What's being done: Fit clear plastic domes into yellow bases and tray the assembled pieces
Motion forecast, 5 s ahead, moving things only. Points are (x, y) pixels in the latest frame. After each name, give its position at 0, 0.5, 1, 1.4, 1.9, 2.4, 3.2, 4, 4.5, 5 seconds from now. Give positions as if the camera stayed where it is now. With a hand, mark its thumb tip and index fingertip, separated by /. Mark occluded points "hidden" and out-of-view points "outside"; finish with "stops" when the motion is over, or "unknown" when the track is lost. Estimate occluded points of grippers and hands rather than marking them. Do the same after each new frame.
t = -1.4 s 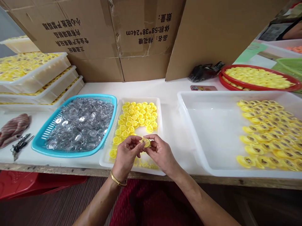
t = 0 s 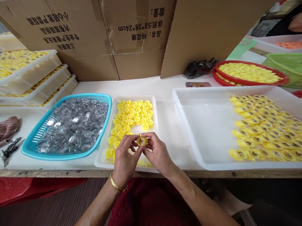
yellow plastic base: (142, 141) (144, 141) (143, 140) (141, 140) (142, 140) (141, 140) (153, 133) (149, 134) (146, 136) (146, 136)
clear plastic dome: (142, 142) (143, 142) (142, 142) (141, 140) (130, 139) (135, 142) hidden (138, 137) (137, 139) (136, 139)
left hand: (143, 144)/(141, 138) (142, 145)/(141, 139) (141, 146)/(143, 139) (142, 144)/(141, 137) (128, 141)/(129, 132) (132, 143)/(136, 137) (148, 161)/(148, 152) (141, 140)/(138, 133) (135, 139)/(136, 132) (137, 140)/(136, 133)
right hand: (140, 145)/(142, 138) (144, 142)/(144, 136) (143, 143)/(145, 137) (146, 139)/(144, 135) (146, 139)/(145, 135) (145, 139)/(144, 135) (157, 134)/(157, 130) (153, 135)/(154, 131) (150, 136)/(150, 132) (151, 136)/(150, 132)

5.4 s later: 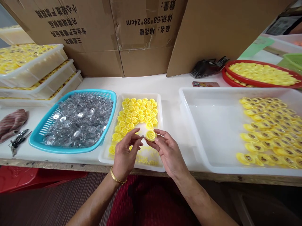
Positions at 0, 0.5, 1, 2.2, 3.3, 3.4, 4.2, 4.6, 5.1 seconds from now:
clear plastic dome: (142, 137) (141, 134) (142, 136) (142, 136) (146, 140) (147, 140) stops
left hand: (141, 140)/(140, 129) (139, 134)/(139, 131) (140, 135)/(140, 132) (141, 137)/(139, 126) (146, 141)/(145, 138) (148, 139)/(146, 136) (148, 136)/(146, 135) (146, 136)/(145, 135) (148, 137)/(146, 138)

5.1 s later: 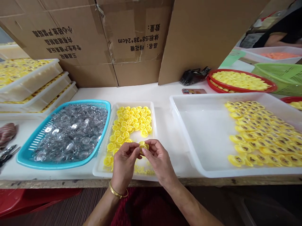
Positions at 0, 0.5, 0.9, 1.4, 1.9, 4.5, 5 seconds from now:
left hand: (141, 146)/(140, 147) (141, 147)/(139, 149) (142, 147)/(141, 150) (134, 148)/(137, 145) (143, 153)/(144, 142) (129, 152)/(134, 150) (90, 142)/(91, 142)
right hand: (142, 148)/(145, 144) (142, 150)/(146, 146) (142, 150)/(146, 148) (144, 141)/(145, 142) (140, 147)/(139, 143) unknown

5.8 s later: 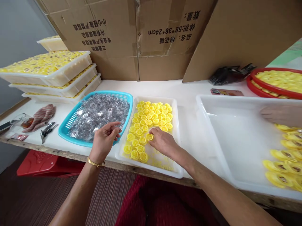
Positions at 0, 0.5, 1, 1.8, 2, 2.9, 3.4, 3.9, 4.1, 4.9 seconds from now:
clear plastic dome: (118, 127) (128, 134) (121, 136) (134, 142) (144, 146) (151, 147) (149, 146) (154, 143) (154, 144) (152, 141)
yellow plastic base: (143, 157) (143, 157) (143, 157) (155, 154) (156, 149) (160, 146) (159, 142) (156, 143) (157, 143) (157, 141)
left hand: (120, 127)/(120, 123) (128, 133)/(130, 130) (123, 135)/(123, 132) (135, 142)/(136, 139) (146, 144)/(145, 140) (151, 148)/(155, 146) (151, 145)/(149, 141) (155, 142)/(154, 137) (155, 143)/(152, 140) (151, 140)/(150, 141)
right hand: (151, 140)/(150, 135) (156, 140)/(150, 133) (147, 155)/(146, 152) (158, 155)/(158, 151) (157, 152)/(160, 149) (155, 150)/(156, 139) (165, 137)/(158, 135) (161, 141)/(156, 136) (162, 141)/(157, 136) (162, 141)/(159, 136)

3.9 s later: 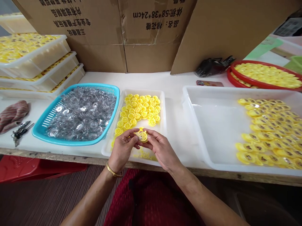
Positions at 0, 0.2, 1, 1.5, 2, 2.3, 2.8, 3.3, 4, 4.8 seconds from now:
clear plastic dome: (141, 136) (140, 137) (138, 134) (142, 136) (143, 136) (144, 135) (144, 135) (146, 136) stops
left hand: (141, 135)/(140, 130) (141, 136)/(139, 133) (137, 133)/(136, 134) (142, 134)/(139, 137) (145, 140)/(145, 131) (143, 138)/(145, 130) (143, 138)/(145, 131) (145, 140)/(147, 133) (149, 141)/(150, 132) (146, 139)/(146, 132)
right hand: (147, 134)/(142, 129) (148, 133)/(144, 129) (148, 133)/(146, 128) (145, 136)/(147, 127) (146, 135)/(146, 127) (145, 136)/(145, 128) (145, 135)/(145, 129) (145, 136)/(145, 131) (149, 134)/(147, 131) (146, 141)/(146, 128)

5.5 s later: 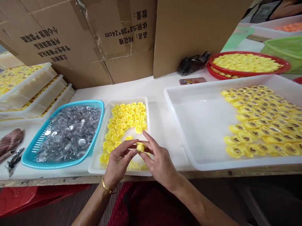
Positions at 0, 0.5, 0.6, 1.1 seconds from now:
clear plastic dome: (141, 147) (147, 149) (149, 146) (160, 137)
yellow plastic base: (141, 148) (147, 150) (149, 147) (160, 138)
left hand: (137, 148)/(138, 141) (147, 142)/(145, 144) (143, 141)/(142, 144) (143, 141)/(144, 143)
right hand: (141, 153)/(141, 130) (148, 152)/(143, 128) (149, 150)/(145, 127) (163, 137)/(155, 130)

